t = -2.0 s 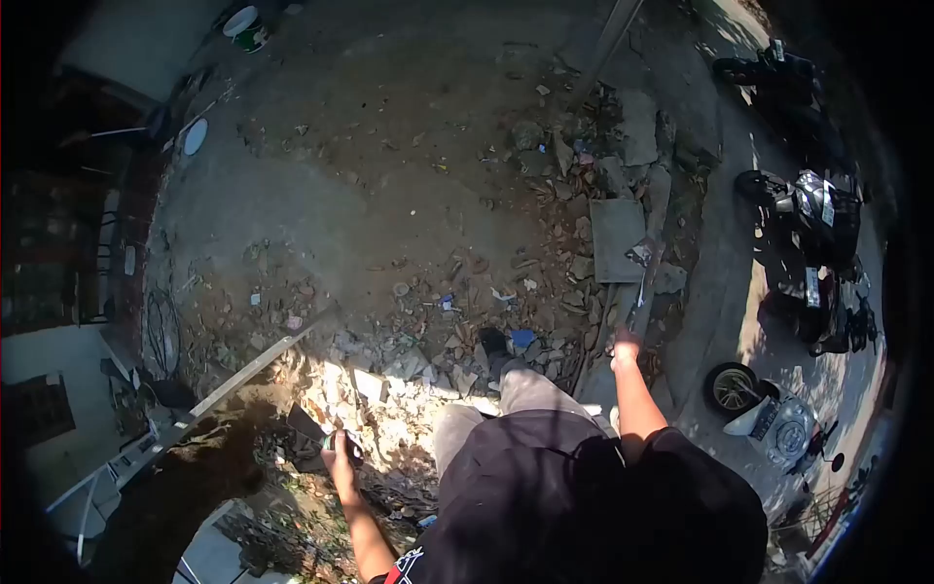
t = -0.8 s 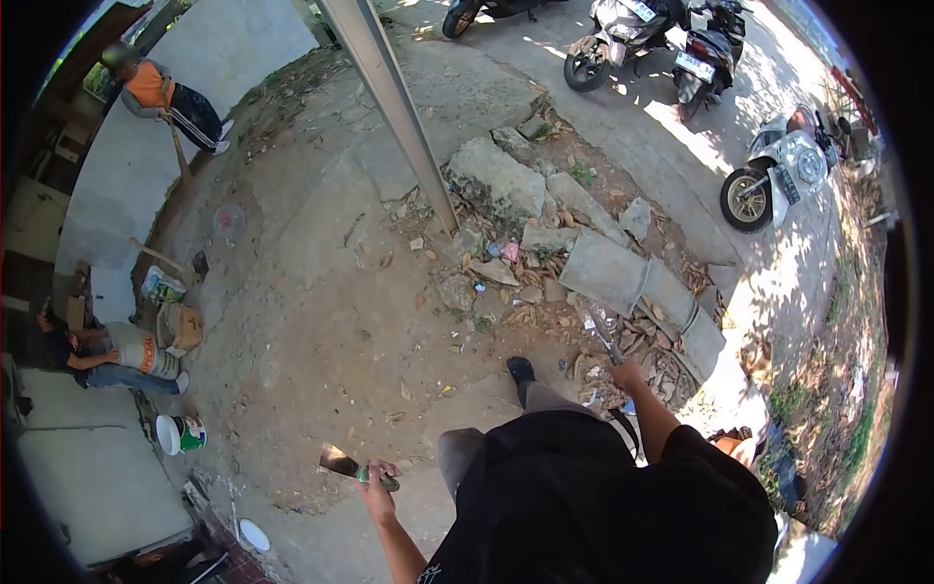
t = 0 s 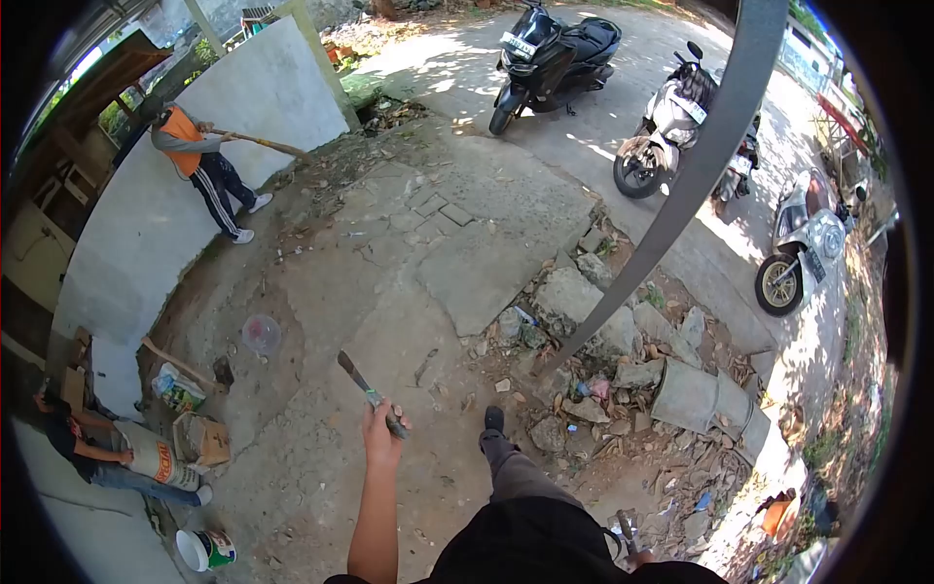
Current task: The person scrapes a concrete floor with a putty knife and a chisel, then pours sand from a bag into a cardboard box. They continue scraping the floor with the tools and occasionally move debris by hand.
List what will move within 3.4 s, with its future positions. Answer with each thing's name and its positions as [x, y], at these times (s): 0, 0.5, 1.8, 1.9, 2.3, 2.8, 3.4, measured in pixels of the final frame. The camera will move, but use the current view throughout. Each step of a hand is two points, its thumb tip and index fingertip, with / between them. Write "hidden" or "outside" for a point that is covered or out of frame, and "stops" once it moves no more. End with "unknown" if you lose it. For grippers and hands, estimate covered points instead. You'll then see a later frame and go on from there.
putty knife with green handle: [371, 394] [367, 349] [346, 157] [360, 153] [445, 153] [519, 151] [524, 154]
paint-stained metal scraper with tubular handle: [628, 531] [558, 416] [511, 292] [521, 265] [525, 193] [550, 152] [562, 138]
left hand: [387, 400]/[384, 404] [374, 364]/[377, 367] [355, 162]/[350, 169] [368, 159]/[363, 166] [450, 160]/[445, 163] [525, 153]/[525, 164] [533, 155]/[536, 161]
right hand: [624, 561]/[632, 563] [567, 455]/[579, 464] [507, 305]/[513, 322] [513, 274]/[519, 287] [508, 200]/[510, 211] [538, 151]/[535, 157] [541, 136]/[539, 141]

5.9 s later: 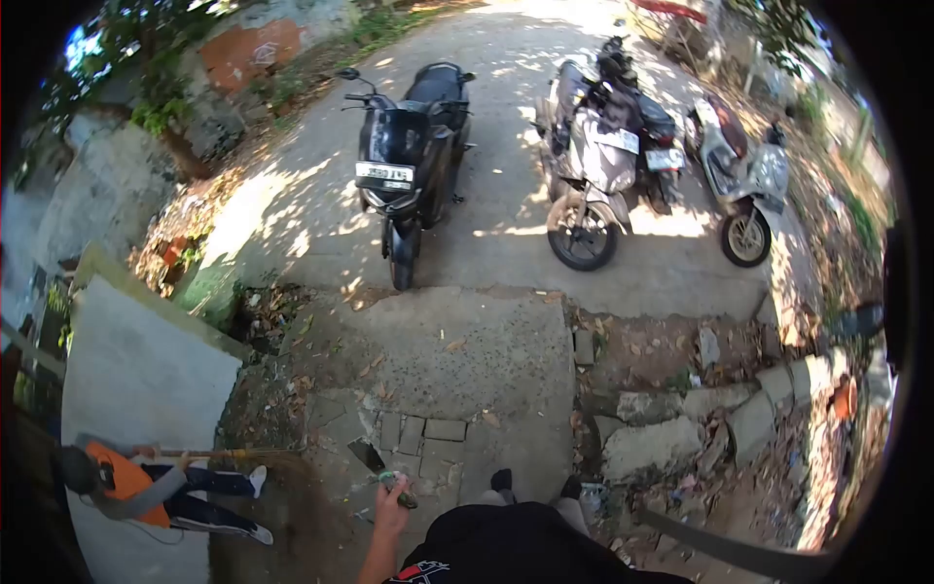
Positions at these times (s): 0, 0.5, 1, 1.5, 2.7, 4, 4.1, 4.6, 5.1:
putty knife with green handle: [381, 472] [600, 368] outside outside hidden hidden hidden hidden hidden
left hand: [408, 470]/[405, 465] [596, 407]/[602, 392] outside outside unknown

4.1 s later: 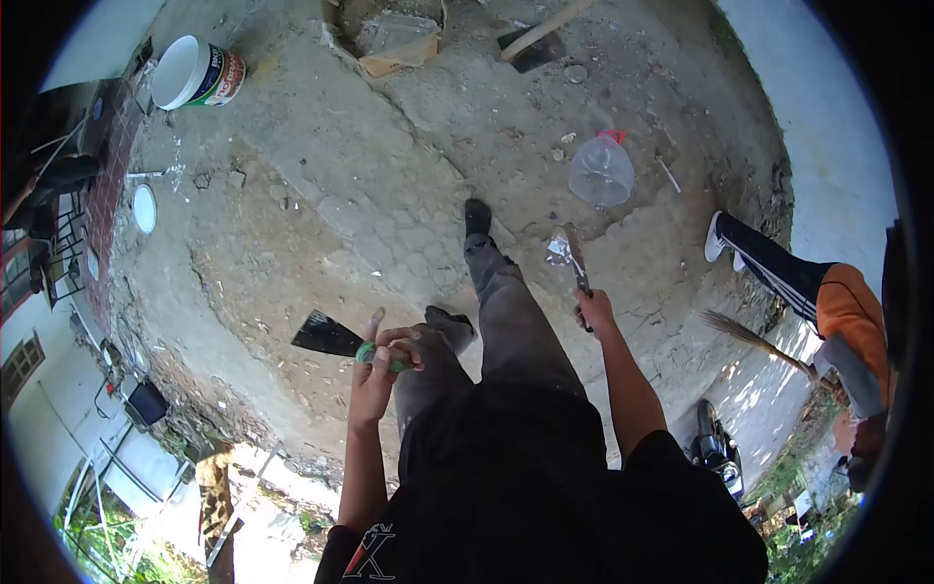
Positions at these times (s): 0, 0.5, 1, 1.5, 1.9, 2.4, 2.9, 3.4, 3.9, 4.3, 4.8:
putty knife with green handle: [356, 347] [288, 269] [373, 107] [454, 106] [454, 78] [432, 74] [430, 73] [410, 77] [390, 45] [372, 22] outside
paint-stained metal scraper with tubular handle: [576, 269] [522, 211] [483, 155] [479, 130] [475, 98] [445, 92] [438, 92] [434, 85] [426, 79] [435, 75] [418, 32]
clear rectangular plastic tray: [398, 32] [398, 32] [398, 32] [398, 32] [398, 32] [398, 32] [398, 32] [398, 32] [397, 30] [395, 24] outside
left hand: [378, 349]/[375, 312] [338, 251]/[338, 273] [393, 120]/[393, 132] [456, 118]/[447, 122] [452, 91]/[446, 92] [432, 83]/[421, 83] [430, 82]/[423, 82] [413, 79]/[407, 83] [398, 52]/[399, 58] [386, 30]/[386, 30] [336, 4]/[339, 1]
right hand: [575, 286]/[579, 302] [518, 227]/[514, 245] [468, 158]/[457, 164] [456, 125]/[444, 130] [453, 92]/[447, 100] [427, 85]/[421, 93] [428, 85]/[414, 88] [411, 91]/[424, 95] [414, 88]/[425, 85] [434, 78]/[440, 77] [427, 25]/[431, 29]

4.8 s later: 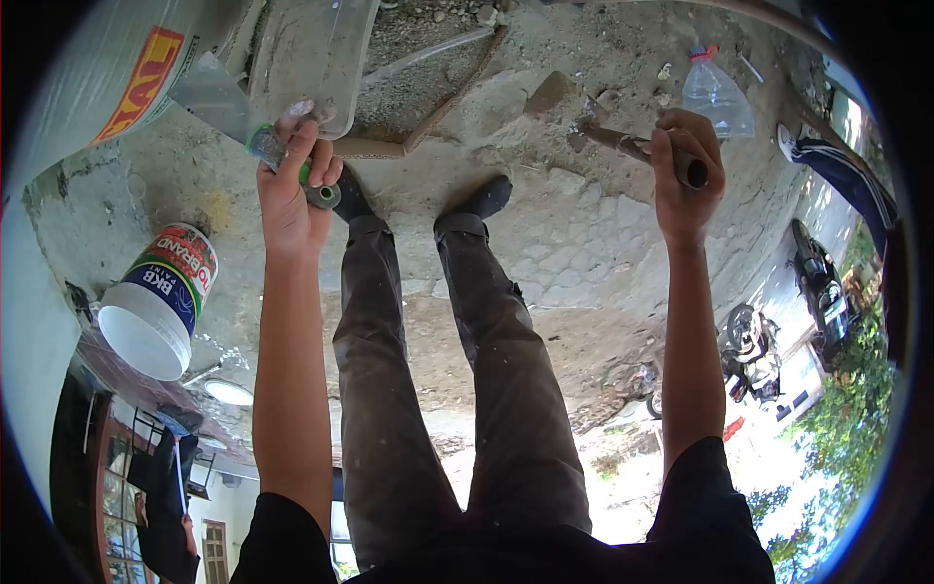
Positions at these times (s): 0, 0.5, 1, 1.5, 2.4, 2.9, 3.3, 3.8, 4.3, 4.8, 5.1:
putty knife with green handle: [255, 136] [202, 168] [198, 189] [213, 177] [238, 147] [243, 123] [261, 118] [264, 128] [189, 155] [129, 241] [129, 256]
paint-stained metal scraper with tubular handle: [628, 143] [454, 13] [311, 17] [211, 46] [581, 178] [510, 131] [483, 99] [518, 120] [613, 172] [362, 166] [338, 175]
clear rectangular plastic tray: [311, 58] [252, 84] [239, 102] [244, 90] [254, 59] [257, 44] [274, 41] [281, 41] [227, 46] [151, 129] [148, 156]
left hand: [307, 129]/[301, 111] [246, 155]/[236, 147] [239, 174]/[227, 170] [248, 165]/[239, 157] [273, 134]/[265, 127] [274, 111]/[269, 100] [290, 108]/[286, 100] [295, 113]/[292, 110] [230, 135]/[219, 129] [159, 225]/[149, 217] [156, 239]/[148, 231]
right hand: [653, 129]/[660, 136] outside [248, 22]/[287, 8] [210, 79]/[229, 70] [576, 179]/[584, 187] [476, 134]/[481, 131] [455, 103]/[460, 103] [518, 128]/[520, 127] [614, 183]/[623, 199] [353, 262]/[362, 267] [343, 288]/[324, 285]

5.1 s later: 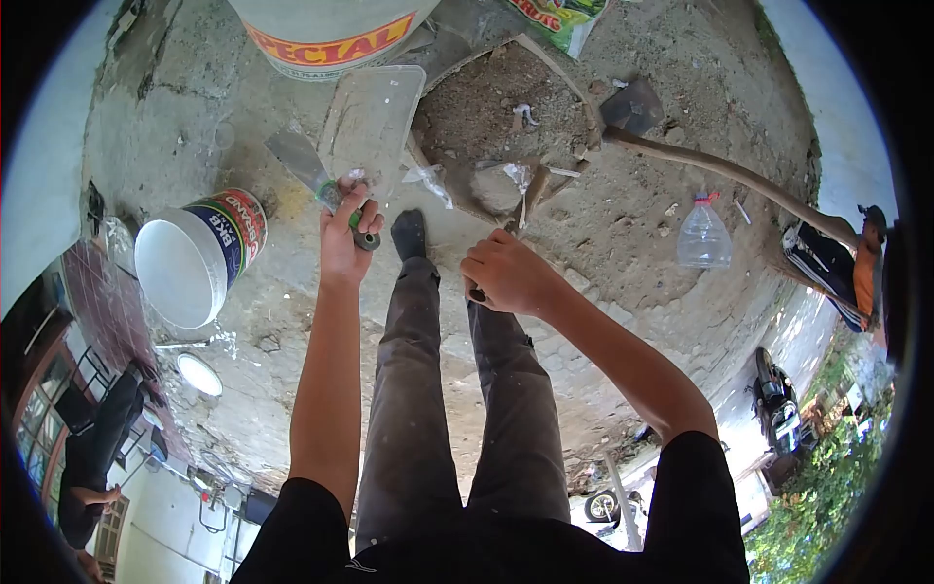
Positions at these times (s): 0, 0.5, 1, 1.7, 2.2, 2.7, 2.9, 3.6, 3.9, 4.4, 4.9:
putty knife with green handle: [323, 187] [363, 159] [479, 170] [450, 279] [479, 338] [443, 341] [429, 342] [497, 322] [494, 325] [436, 345] [442, 368]
paint-stained metal scraper with tubular handle: [512, 222] [540, 224] [658, 284] [643, 225] [584, 186] [544, 204] [539, 217] [597, 274] [611, 283] [528, 262] [459, 284]
clear rectangular plastic tray: [371, 128] [411, 106] [476, 125] [480, 140] stops
left hand: [361, 191]/[354, 181] [400, 175]/[395, 157] [501, 174]/[489, 170] [470, 281]/[467, 275] [493, 330]/[491, 327] [459, 335]/[456, 331] [444, 336]/[440, 331] [516, 317]/[512, 311] [512, 322]/[509, 315] [453, 346]/[451, 337] [457, 368]/[454, 359]
right hand: [478, 288]/[479, 280] [484, 304]/[487, 302] [650, 315]/[654, 302] [644, 224]/[646, 222] [579, 182]/[586, 179] [541, 195]/[545, 198] [539, 206]/[540, 208] [607, 284]/[604, 279] [630, 293]/[628, 287] [532, 274]/[536, 255] [459, 300]/[457, 277]

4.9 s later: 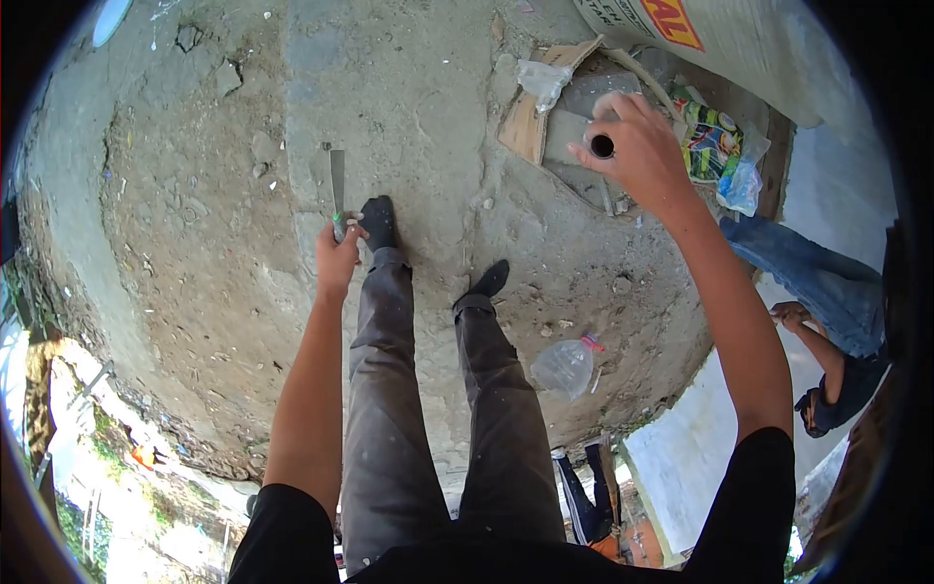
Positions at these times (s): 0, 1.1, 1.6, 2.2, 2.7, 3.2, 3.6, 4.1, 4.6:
putty knife with green handle: [339, 210] [427, 203] [481, 195] [386, 196] [347, 172] [389, 194] [405, 221] [393, 239] [411, 236]
paint-stained metal scraper with tubular handle: [600, 134] [682, 239] [558, 277] [535, 189] [529, 194] [562, 240] [650, 249] [632, 165] [615, 150]
left hand: [355, 227]/[359, 217] [440, 224]/[444, 216] [489, 217]/[493, 211] [402, 212]/[403, 205] [367, 188]/[369, 181] [410, 213]/[412, 205] [424, 241]/[427, 232] [408, 261]/[411, 252] [422, 257]/[427, 248]
right hand: [578, 143]/[598, 131] [697, 219]/[689, 221] [561, 279]/[559, 281] [546, 183]/[538, 184] [546, 192]/[540, 193] [581, 260]/[576, 255] [677, 260]/[671, 257] [626, 149]/[650, 158] [610, 154]/[643, 158]

